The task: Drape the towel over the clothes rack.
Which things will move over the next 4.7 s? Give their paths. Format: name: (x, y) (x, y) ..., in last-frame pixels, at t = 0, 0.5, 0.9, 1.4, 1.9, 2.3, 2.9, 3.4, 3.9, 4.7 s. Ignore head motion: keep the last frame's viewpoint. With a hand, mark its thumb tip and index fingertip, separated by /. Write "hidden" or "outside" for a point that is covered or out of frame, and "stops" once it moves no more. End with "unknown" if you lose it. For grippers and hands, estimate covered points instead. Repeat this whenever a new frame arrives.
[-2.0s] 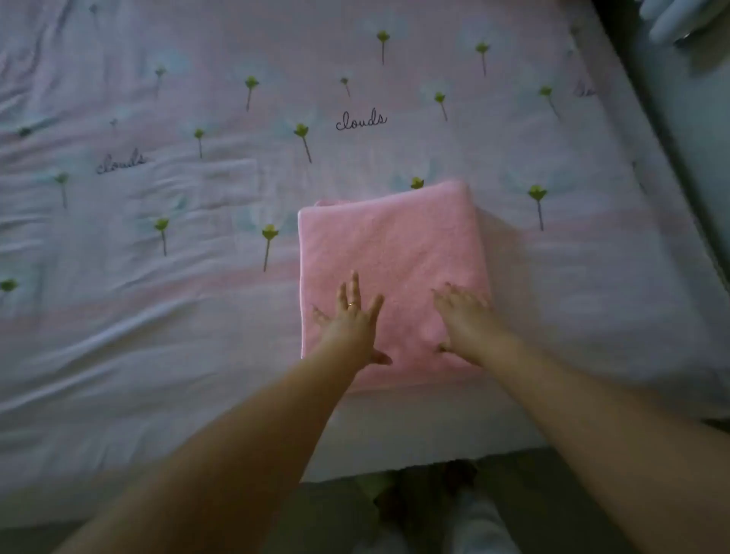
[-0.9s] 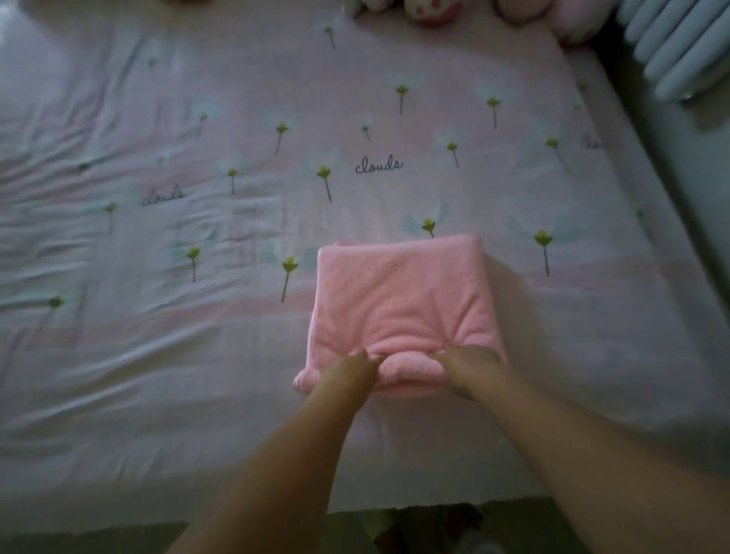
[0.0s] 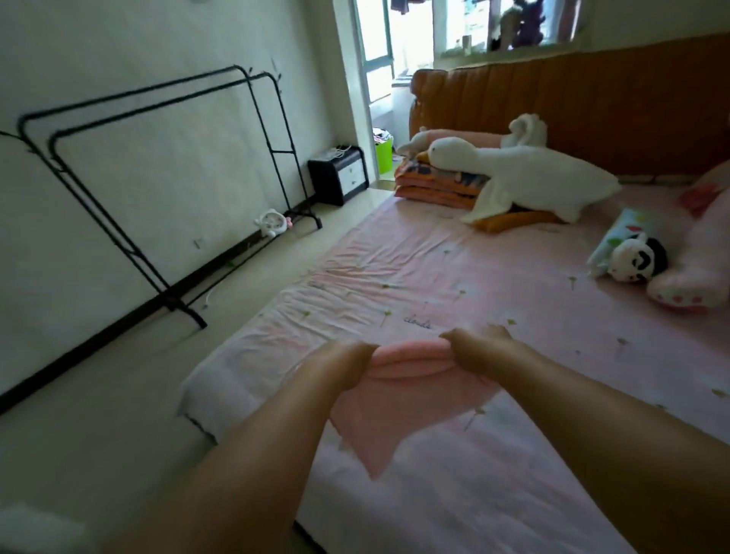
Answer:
pink towel: (408, 394) (171, 379) (40, 344) (12, 287) outside (31, 216) (94, 180) (162, 138) (196, 138) (233, 121)
left hand: (363, 362)/(384, 348) (107, 343)/(131, 330) outside outside outside outside (63, 159)/(65, 146) (140, 130)/(139, 117) (174, 120)/(174, 109) (218, 100)/(213, 98)
right hand: (450, 346)/(435, 341) (193, 310)/(192, 307) (52, 282)/(56, 288) (33, 228)/(28, 229) (29, 190)/(14, 177) (51, 177)/(39, 168) (103, 145)/(96, 137) (170, 114)/(165, 109) (197, 101)/(194, 99) (220, 94)/(219, 93)

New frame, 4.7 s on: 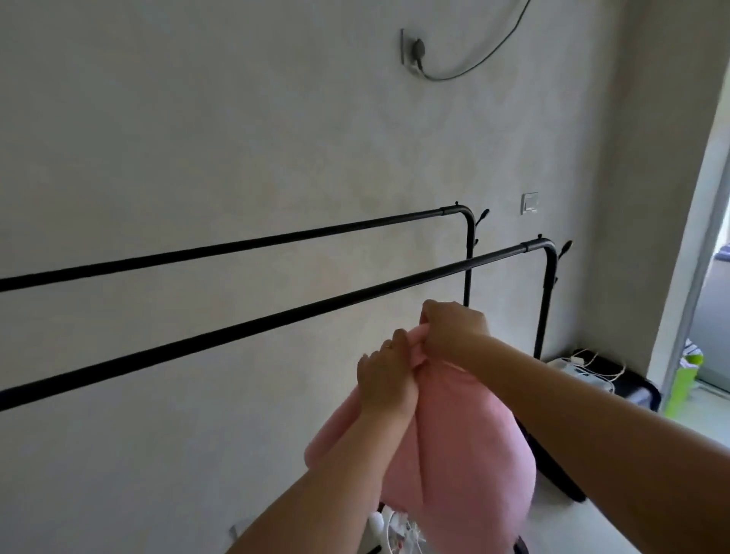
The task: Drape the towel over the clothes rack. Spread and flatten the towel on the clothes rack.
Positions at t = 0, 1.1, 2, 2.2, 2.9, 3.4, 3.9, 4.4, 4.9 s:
pink towel: (445, 440) (335, 400) (265, 355) (277, 368) (276, 366) (285, 369) (281, 365) (268, 370) (252, 372)
left hand: (415, 354)/(401, 338) (221, 315)/(233, 264) (146, 320)/(166, 260) (162, 336)/(169, 317) (168, 422)/(155, 358) (225, 365)/(224, 367) (244, 303)/(246, 304) (258, 303)/(253, 308) (296, 376)/(282, 287)
right hand: (431, 334)/(427, 322) (372, 312)/(369, 305) (238, 312)/(250, 248) (235, 324)/(234, 282) (238, 340)/(240, 305) (245, 340)/(241, 303) (252, 315)/(253, 323) (274, 369)/(287, 338) (284, 328)/(291, 326)

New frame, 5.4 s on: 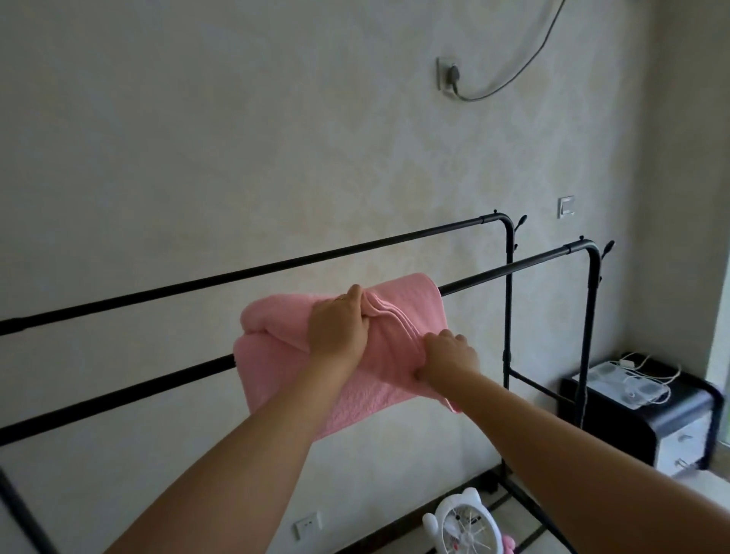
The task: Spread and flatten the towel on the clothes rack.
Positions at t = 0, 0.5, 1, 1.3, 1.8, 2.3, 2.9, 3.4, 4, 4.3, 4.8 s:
pink towel: (359, 356) (352, 362) (359, 356) (357, 351) (356, 356) (351, 362) (355, 354) (335, 334) (363, 402) (358, 409) (352, 402)
left hand: (361, 307)/(358, 300) (388, 308)/(371, 299) (388, 306)/(381, 291) (370, 289)/(367, 286) (357, 294)/(340, 290) (352, 301)/(343, 265) (286, 353)/(262, 316) (269, 343)/(276, 330) (272, 360)/(277, 326) (268, 357)/(275, 339) (285, 417)/(291, 404)
right hand: (417, 369)/(426, 348) (404, 283)/(398, 293) (400, 310)/(399, 297) (420, 310)/(431, 297) (368, 340)/(344, 275) (355, 326)/(339, 305) (359, 269)/(352, 259) (309, 268)/(339, 233) (351, 318)/(345, 307) (361, 319)/(354, 317) (367, 381)/(356, 377)

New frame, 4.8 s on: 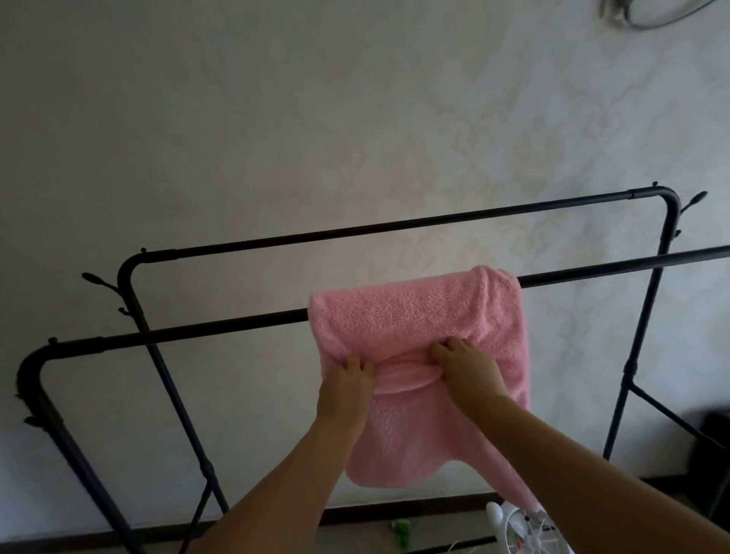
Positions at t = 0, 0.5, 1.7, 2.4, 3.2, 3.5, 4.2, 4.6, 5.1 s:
pink towel: (422, 377) (420, 378) (444, 360) (425, 366) (392, 375) (373, 373) (372, 375) (317, 390) (277, 393)
left hand: (355, 375)/(363, 364) (376, 365)/(377, 361) (461, 281)/(459, 270) (348, 287)/(347, 278) (314, 296)/(315, 290) (245, 304)/(243, 300) (206, 319)/(220, 310) (130, 334)/(161, 314) (121, 333)/(138, 318)
right hand: (441, 360)/(430, 354) (452, 367)/(448, 352) (482, 268)/(471, 266) (460, 290)/(457, 274) (388, 294)/(382, 295) (390, 295)/(384, 290) (310, 312)/(306, 299) (286, 315)/(291, 295) (237, 316)/(232, 313)

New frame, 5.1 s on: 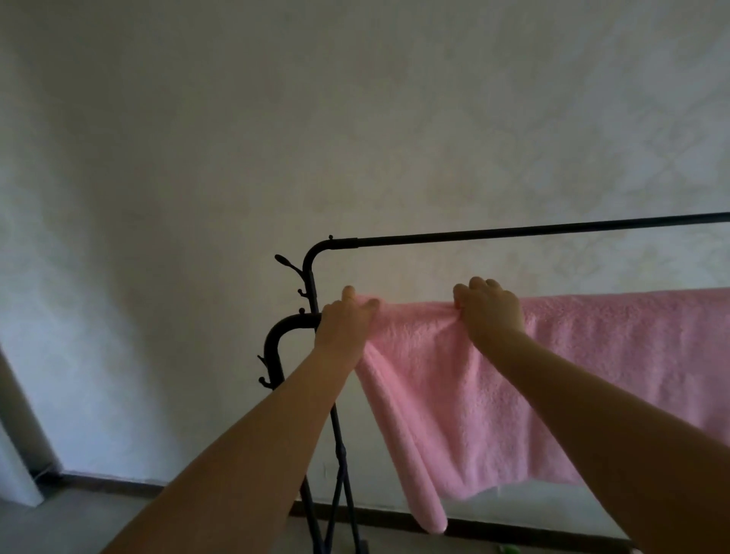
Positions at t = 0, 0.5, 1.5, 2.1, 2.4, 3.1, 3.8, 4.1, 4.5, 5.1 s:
pink towel: (530, 388) (529, 391) (521, 380) (592, 384) (595, 383) (605, 390) (543, 382) (526, 387) (525, 383) (598, 382)
left hand: (365, 310)/(374, 298) (338, 327)/(337, 310) (674, 305)/(682, 288) outside outside (643, 303)/(630, 299) (575, 307)/(583, 306) (507, 308)/(518, 301) (515, 308)/(520, 299) (506, 294)/(513, 291)
right hand: (471, 305)/(463, 301) (492, 333)/(477, 323) outside outside outside outside (661, 304)/(637, 304) (654, 305)/(632, 303) (536, 308)/(546, 296) (666, 285)/(676, 287)

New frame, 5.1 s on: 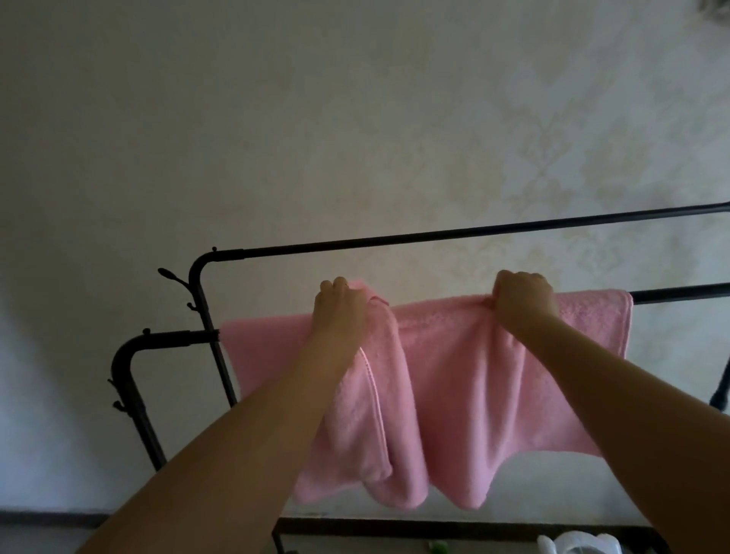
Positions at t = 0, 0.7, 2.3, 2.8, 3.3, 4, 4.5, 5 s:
pink towel: (428, 388) (436, 385) (413, 390) (419, 388) (376, 392) (322, 397) (291, 401) (273, 404)
left hand: (344, 306)/(357, 302) (375, 308)/(377, 303) (277, 305)/(291, 304) (280, 320)/(299, 303) (234, 320)/(256, 311) (198, 323)/(206, 324) (154, 320)/(160, 332) (150, 320)/(155, 326)
right hand: (492, 291)/(503, 292) (404, 305)/(400, 303) (425, 299)/(422, 298) (321, 326)/(316, 314) (340, 309)/(345, 309) (232, 332)/(236, 317) (279, 312)/(278, 307) (201, 327)/(198, 320)

